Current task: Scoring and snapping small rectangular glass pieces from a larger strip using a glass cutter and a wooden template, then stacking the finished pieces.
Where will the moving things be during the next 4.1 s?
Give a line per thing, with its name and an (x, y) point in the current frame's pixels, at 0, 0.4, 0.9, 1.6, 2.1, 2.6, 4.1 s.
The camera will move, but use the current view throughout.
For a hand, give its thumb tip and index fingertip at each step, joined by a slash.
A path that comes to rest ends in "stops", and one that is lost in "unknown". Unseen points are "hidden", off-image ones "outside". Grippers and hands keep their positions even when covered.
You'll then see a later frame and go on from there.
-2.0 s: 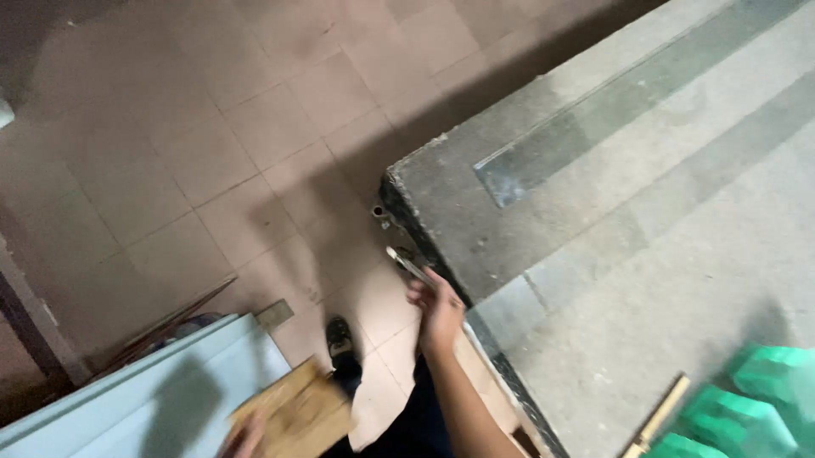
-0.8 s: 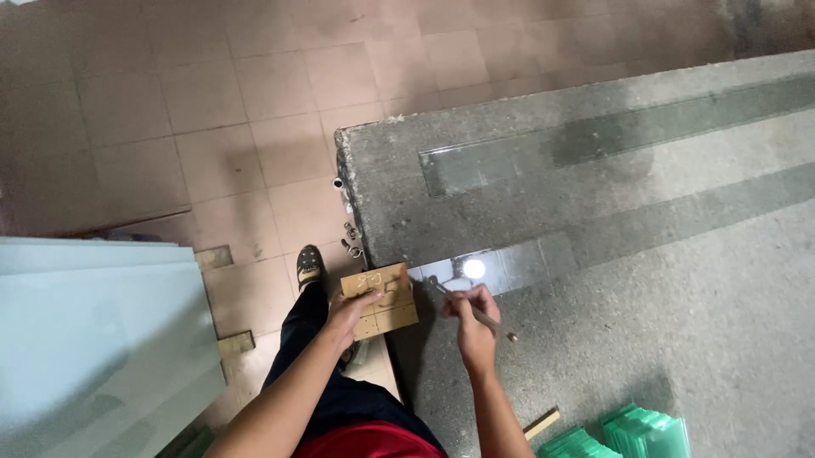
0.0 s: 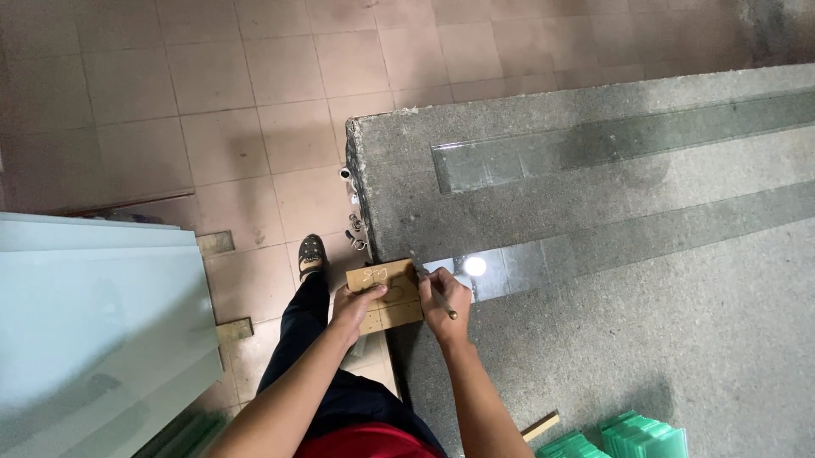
wooden template: (385, 296) (383, 296) (313, 327) (385, 299) stops
glass cutter: (436, 293) (447, 360) (425, 363) (542, 365) (444, 294) (438, 293) (533, 357)
long glass strip: (611, 243) (611, 243) (611, 243) (602, 251) (599, 253) (599, 253) (588, 258)
left hand: (387, 289)/(374, 283) (388, 289)/(379, 281) (319, 322)/(320, 310) (389, 294)/(378, 297) (389, 289)/(373, 284) (386, 290)/(371, 285) (395, 288)/(388, 281)
right hand: (426, 280)/(423, 287) (436, 338)/(434, 349) (407, 352)/(393, 343) (540, 344)/(514, 343) (431, 281)/(425, 285) (428, 283)/(426, 288) (523, 340)/(508, 343)

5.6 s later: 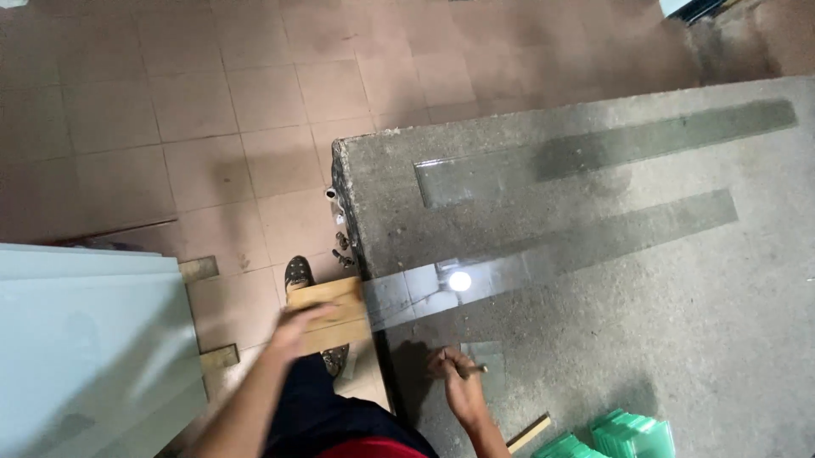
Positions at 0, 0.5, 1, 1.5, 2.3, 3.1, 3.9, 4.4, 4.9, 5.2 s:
wooden template: (329, 313) (357, 372) (368, 312) (367, 310) (367, 307) (342, 343) (375, 311) (375, 309) (333, 318) (300, 353)
glass cutter: (458, 369) (443, 380) (521, 363) (424, 303) (434, 364) (455, 379) (435, 299) (425, 302) (450, 368) (400, 382)
long glass strip: (541, 258) (561, 264) (547, 263) (534, 262) (534, 262) (534, 262) (534, 262) (534, 262) (507, 268) (526, 268)
left hand: (331, 310)/(331, 305) (361, 363)/(359, 350) (374, 306)/(364, 306) (372, 301)/(359, 302) (375, 302)/(365, 299) (351, 340)/(342, 341) (377, 305)/(365, 302) (377, 307)/(363, 300) (339, 314)/(335, 306) (305, 350)/(307, 337)
right hand: (441, 368)/(435, 375) (421, 376)/(413, 376) (511, 348)/(495, 348) (409, 289)/(409, 296) (420, 352)/(416, 355) (459, 383)/(452, 376) (420, 286)/(414, 294) (414, 293)/(412, 297) (437, 361)/(430, 369) (381, 371)/(367, 365)

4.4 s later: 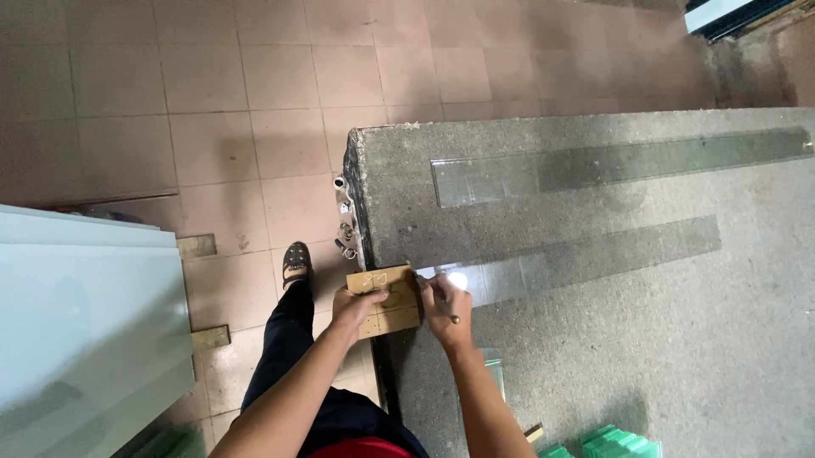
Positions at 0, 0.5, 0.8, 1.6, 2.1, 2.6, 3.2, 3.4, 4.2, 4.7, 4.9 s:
wooden template: (383, 300) (342, 307) (308, 341) (373, 301) (373, 300) (374, 300) (312, 334) (361, 363) (380, 307) stops
glass cutter: (437, 298) (458, 367) (408, 378) (512, 347) (429, 296) (438, 335) (423, 374) (428, 377) (467, 309) (430, 299) (433, 309)
long glass strip: (545, 266) (525, 271) (546, 272) (529, 270) (522, 273) stops
left hand: (385, 298)/(371, 290) (349, 303)/(344, 295) (314, 338)/(314, 325) (381, 296)/(372, 293) (377, 293)/(364, 290) (379, 294)/(367, 289) (318, 332)/(317, 320) (366, 359)/(359, 344) (385, 299)/(371, 293) (379, 301)/(366, 295) (383, 297)/(369, 289)
right hand: (426, 288)/(424, 292) (445, 359)/(437, 366) (390, 366)/(374, 357) (496, 327)/(493, 318) (414, 286)/(413, 289) (423, 319)/(426, 333) (406, 361)/(391, 358) (402, 368)/(394, 372) (459, 292)/(442, 298) (418, 287)/(416, 290) (423, 296)/(422, 304)

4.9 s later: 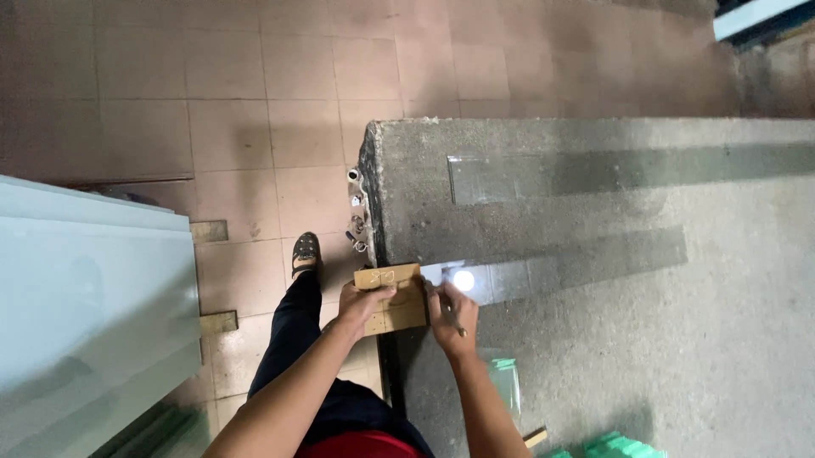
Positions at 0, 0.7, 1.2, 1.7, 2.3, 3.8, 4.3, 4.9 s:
wooden template: (390, 299) (306, 324) (355, 315) (385, 299) (386, 298) hidden hidden (135, 304)
glass cutter: (444, 305) (426, 375) (521, 398) (489, 317) (440, 292) hidden (619, 321) (653, 334)
left hand: (394, 290)/(380, 281) (317, 319)/(313, 310) (365, 310)/(353, 306) (392, 291)/(380, 283) (393, 288)/(378, 281) unknown
right hand: (435, 292)/(433, 300) (408, 363)/(393, 363) (506, 382)/(503, 377) (479, 296)/(458, 300) (428, 280)/(426, 284) unknown

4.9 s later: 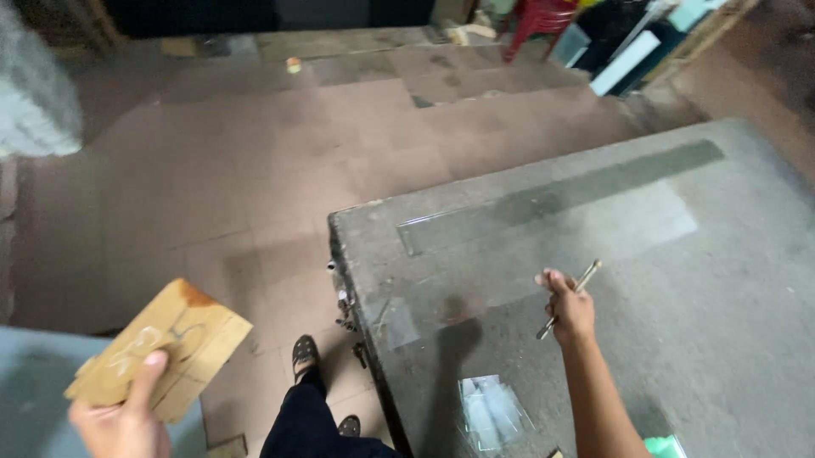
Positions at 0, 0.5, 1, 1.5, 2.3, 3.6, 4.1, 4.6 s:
wooden template: (163, 354) (300, 348) (351, 338) (350, 341) (348, 336) (365, 335) stops
glass cutter: (569, 299) (515, 307) (418, 277) (396, 311) (413, 378) (457, 322) (405, 311) (427, 361)
long glass strip: (478, 290) (460, 306) (446, 295) (446, 295) (446, 295) (438, 297) stops
left hand: (161, 355)/(124, 352) (302, 333)/(290, 336) (351, 326)/(342, 334) (354, 330)/(345, 338) (350, 330)/(344, 328) (369, 327)/(361, 326) (368, 329)/(357, 328) (372, 325)/(365, 327)
right hand: (553, 275)/(546, 273) (497, 302)/(489, 307) (407, 269)/(406, 279) (382, 303)/(382, 309) (404, 369)/(400, 372) (447, 311)/(432, 320) (394, 304)/(394, 311) (417, 351)/(415, 360)

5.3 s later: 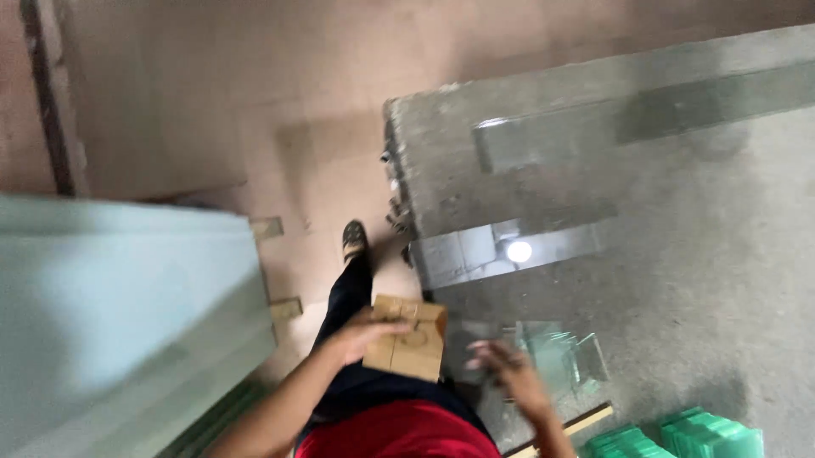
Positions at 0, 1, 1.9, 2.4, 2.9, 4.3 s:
wooden template: (406, 337) (414, 262) (414, 262) (360, 305) (359, 315) hidden
glass cutter: (506, 359) (481, 240) (478, 318) (456, 338) (582, 371) (379, 155)
left hand: (409, 328)/(409, 315) (418, 254)/(406, 255) (420, 254)/(403, 255) (366, 296)/(367, 290) (353, 302)/(358, 296) unknown
right hand: (481, 351)/(471, 348) (465, 223)/(468, 228) (469, 302)/(464, 307) (437, 325)/(421, 321) (557, 359)/(552, 356) (391, 146)/(380, 149)

